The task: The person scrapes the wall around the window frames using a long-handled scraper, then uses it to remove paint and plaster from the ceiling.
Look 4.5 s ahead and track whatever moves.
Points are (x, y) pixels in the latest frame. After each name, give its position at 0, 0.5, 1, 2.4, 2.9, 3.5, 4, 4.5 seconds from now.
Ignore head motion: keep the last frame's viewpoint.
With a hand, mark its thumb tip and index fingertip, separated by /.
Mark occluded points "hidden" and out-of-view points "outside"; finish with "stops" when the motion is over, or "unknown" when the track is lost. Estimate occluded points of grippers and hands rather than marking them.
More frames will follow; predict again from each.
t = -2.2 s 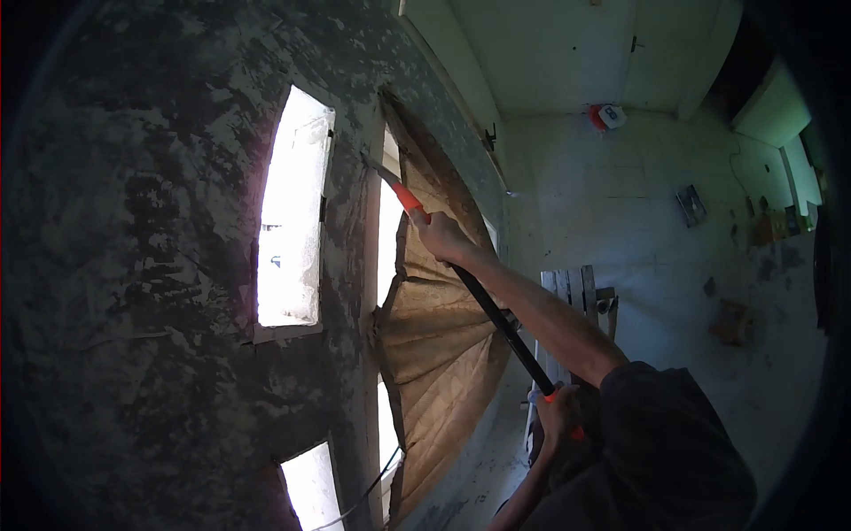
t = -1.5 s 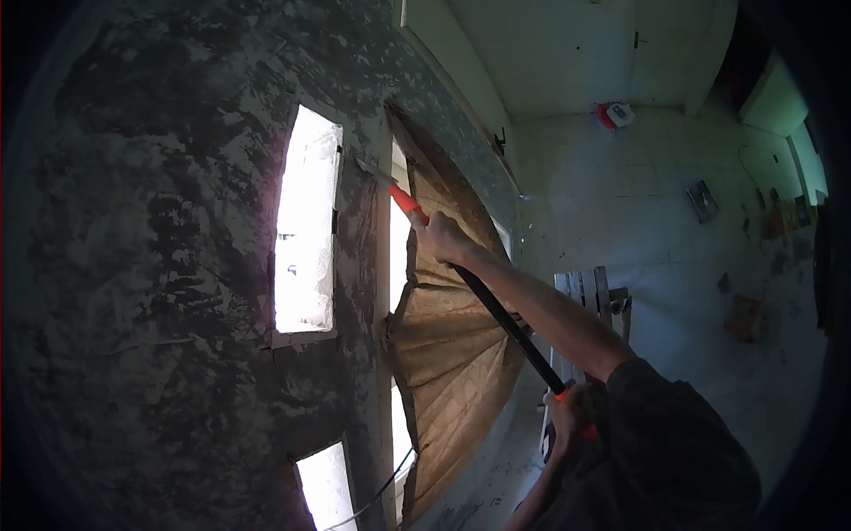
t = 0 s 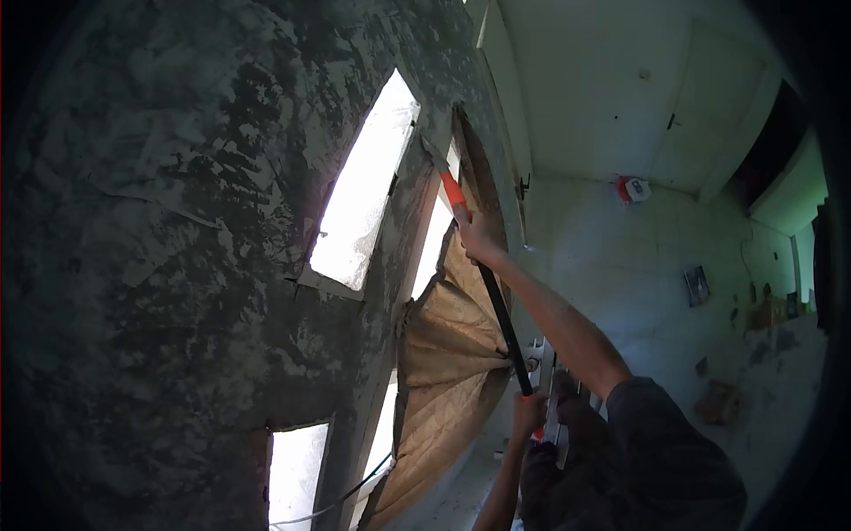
long-handled orange and black scraper: (492, 287) (492, 285) (500, 266) (493, 277) (488, 241) (492, 283) (492, 293) (475, 232)
left hand: (545, 397)/(536, 406) (542, 365)/(538, 376) (547, 345)/(544, 355) (541, 373)/(539, 386) (537, 354)/(533, 367) (548, 395)/(548, 406) (547, 402)/(545, 414) (523, 363)/(517, 381)
right hand: (456, 205)/(463, 230) (459, 214)/(461, 233) (466, 203)/(467, 221) (459, 202)/(464, 222) (455, 159)/(460, 186) (464, 202)/(468, 228) (466, 213)/(465, 236) (454, 147)/(451, 172)

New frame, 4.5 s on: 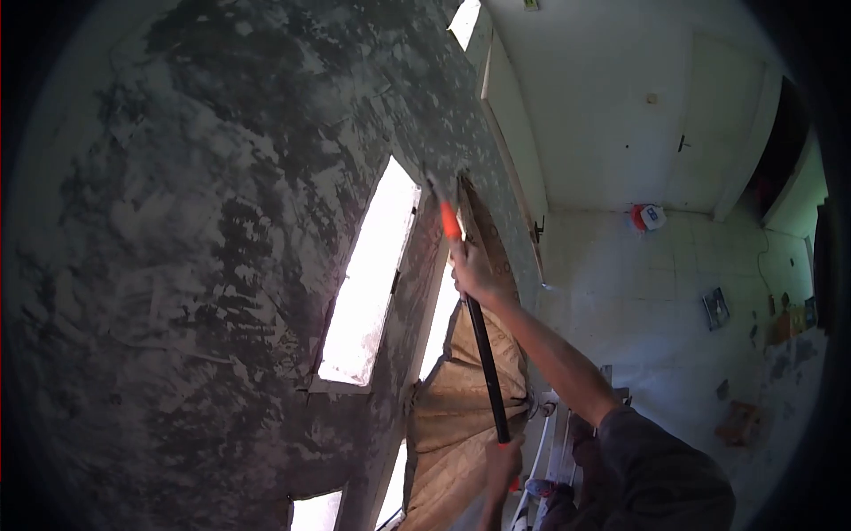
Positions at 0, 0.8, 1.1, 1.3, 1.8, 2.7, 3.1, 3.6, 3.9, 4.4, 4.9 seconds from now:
long-handled orange and black scraper: (477, 321) (500, 338) (508, 339) (511, 346) (509, 314) (509, 340) (511, 322) (520, 342) (527, 336) (520, 360) (508, 358)
left hand: (523, 437)/(517, 452) (561, 448)/(558, 462) (577, 444)/(574, 457) (578, 445)/(576, 456) (571, 413)/(569, 428) (581, 445)/(575, 459) (575, 435)/(569, 447) (585, 439)/(579, 454) (617, 437)/(612, 453) (602, 453)/(597, 469) (558, 450)/(552, 456)
right hand: (455, 237)/(454, 260) (469, 266)/(474, 284) (473, 268)/(477, 287) (471, 268)/(476, 290) (469, 239)/(478, 260) (476, 271)/(480, 299) (475, 249)/(479, 277) (474, 249)/(481, 278) (476, 263)/(489, 288) (464, 269)/(475, 294) (466, 246)/(465, 271)

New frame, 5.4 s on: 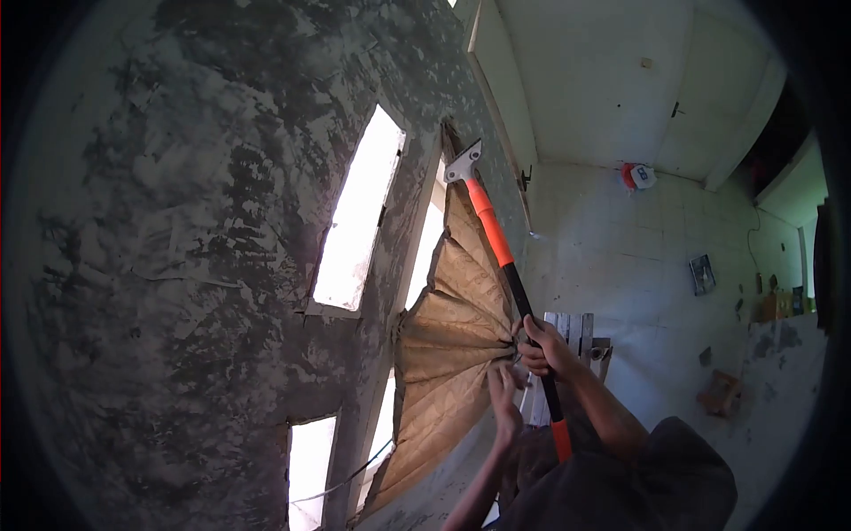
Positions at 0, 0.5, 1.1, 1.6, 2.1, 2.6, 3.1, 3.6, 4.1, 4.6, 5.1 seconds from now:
long-handled orange and black scraper: (516, 288) (499, 280) (499, 291) (487, 246) (489, 246) (489, 268) (499, 267) (503, 263) (506, 265) (515, 256) (517, 254)
left hand: (504, 370)/(513, 364) (472, 202)/(484, 210) (469, 212)/(477, 223) (462, 170)/(465, 184) (466, 174)/(471, 188) (464, 197)/(469, 216) (472, 190)/(472, 212) (478, 194)/(483, 212) (478, 195)/(483, 214) (480, 184)/(485, 202) (480, 190)/(486, 209)
right hand: (530, 317)/(517, 335) (547, 374)/(531, 384) (551, 407)/(540, 420) (535, 369)/(529, 382) (537, 367)/(532, 383) (547, 398)/(546, 410) (558, 386)/(559, 410) (564, 378)/(563, 393) (567, 369)/(565, 386) (578, 359)/(576, 378) (584, 353)/(585, 374)

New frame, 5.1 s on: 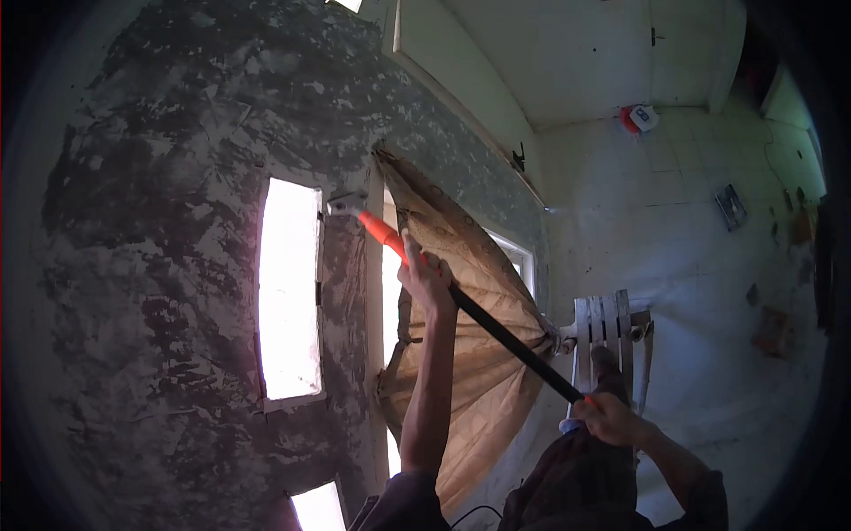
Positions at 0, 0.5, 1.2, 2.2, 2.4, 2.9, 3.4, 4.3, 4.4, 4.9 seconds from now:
long-handled orange and black scraper: (468, 307) (467, 303) (463, 298) (476, 308) (472, 335) (465, 338) (469, 335) (466, 348) (458, 330) (458, 308)
left hand: (407, 238)/(423, 257) (405, 234)/(421, 252) (399, 223)/(416, 241) (411, 238)/(429, 254) (410, 265)/(427, 280) (415, 266)/(429, 280) (418, 269)/(429, 283) (412, 277)/(426, 291) (410, 259)/(424, 276) (407, 235)/(421, 255)
right hand: (577, 405)/(584, 423) (571, 407)/(578, 425) (572, 398)/(576, 418) (585, 401)/(589, 421) (573, 424)/(582, 441) (553, 434)/(559, 451) (560, 424)/(568, 442) (555, 435)/(565, 450) (549, 436)/(555, 454) (545, 409)/(554, 432)

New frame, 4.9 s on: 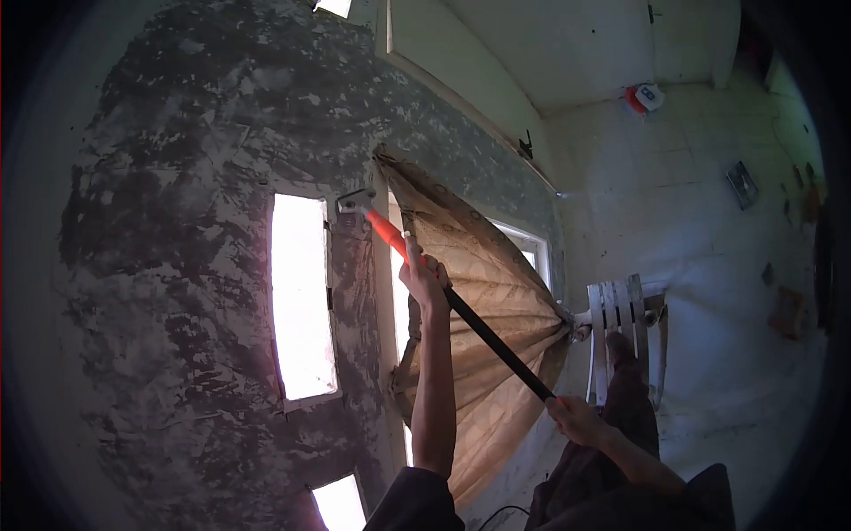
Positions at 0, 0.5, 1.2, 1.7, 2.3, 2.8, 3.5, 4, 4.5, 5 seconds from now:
long-handled orange and black scraper: (460, 307) (462, 302) (472, 294) (465, 283) (467, 291) (455, 271) (536, 465) outside outside outside
left hand: (408, 240)/(423, 257) (409, 235)/(424, 255) (415, 227)/(428, 247) (407, 210)/(420, 231) (407, 213)/(422, 235) (404, 203)/(420, 221) (469, 481)/(477, 483) outside outside outside
right hand: (549, 402)/(559, 423) (561, 404)/(571, 428) (573, 385)/(582, 412) (558, 373)/(564, 400) (557, 374)/(563, 402) (559, 364)/(565, 393) (631, 420)/(640, 406) (476, 522)/(494, 511) outside outside

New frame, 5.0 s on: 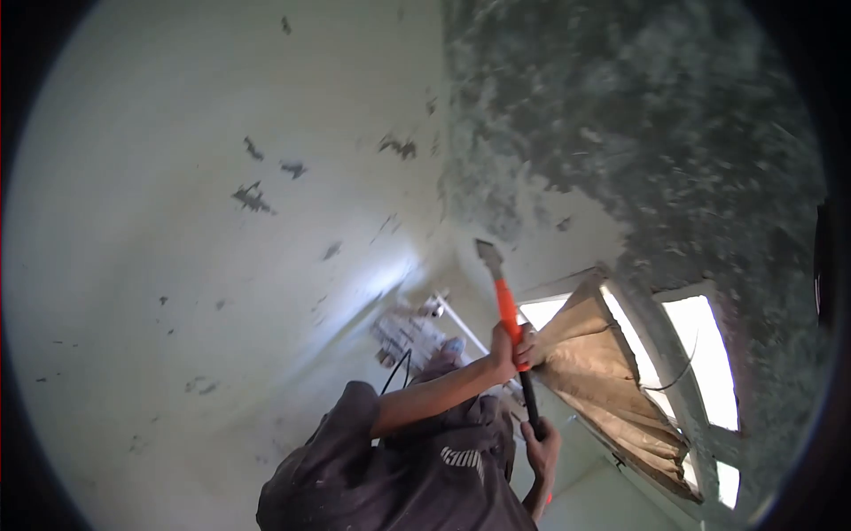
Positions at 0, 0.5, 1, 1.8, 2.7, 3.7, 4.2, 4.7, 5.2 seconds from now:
long-handled orange and black scraper: (524, 377) (510, 372) (538, 328) (566, 284) (623, 107) outside (493, 43) (465, 65) (506, 69)
left hand: (517, 316)/(519, 340) (485, 319)/(495, 335) (537, 239)/(552, 247) (683, 193)/(666, 187) unknown
right hand: (526, 426)/(531, 432) (520, 410)/(531, 419) (546, 373)/(529, 396) (463, 382)/(444, 372) (406, 373)/(378, 376) (345, 294)/(308, 301) (339, 307)/(306, 302) (331, 314)/(300, 301) (347, 324)/(307, 304)

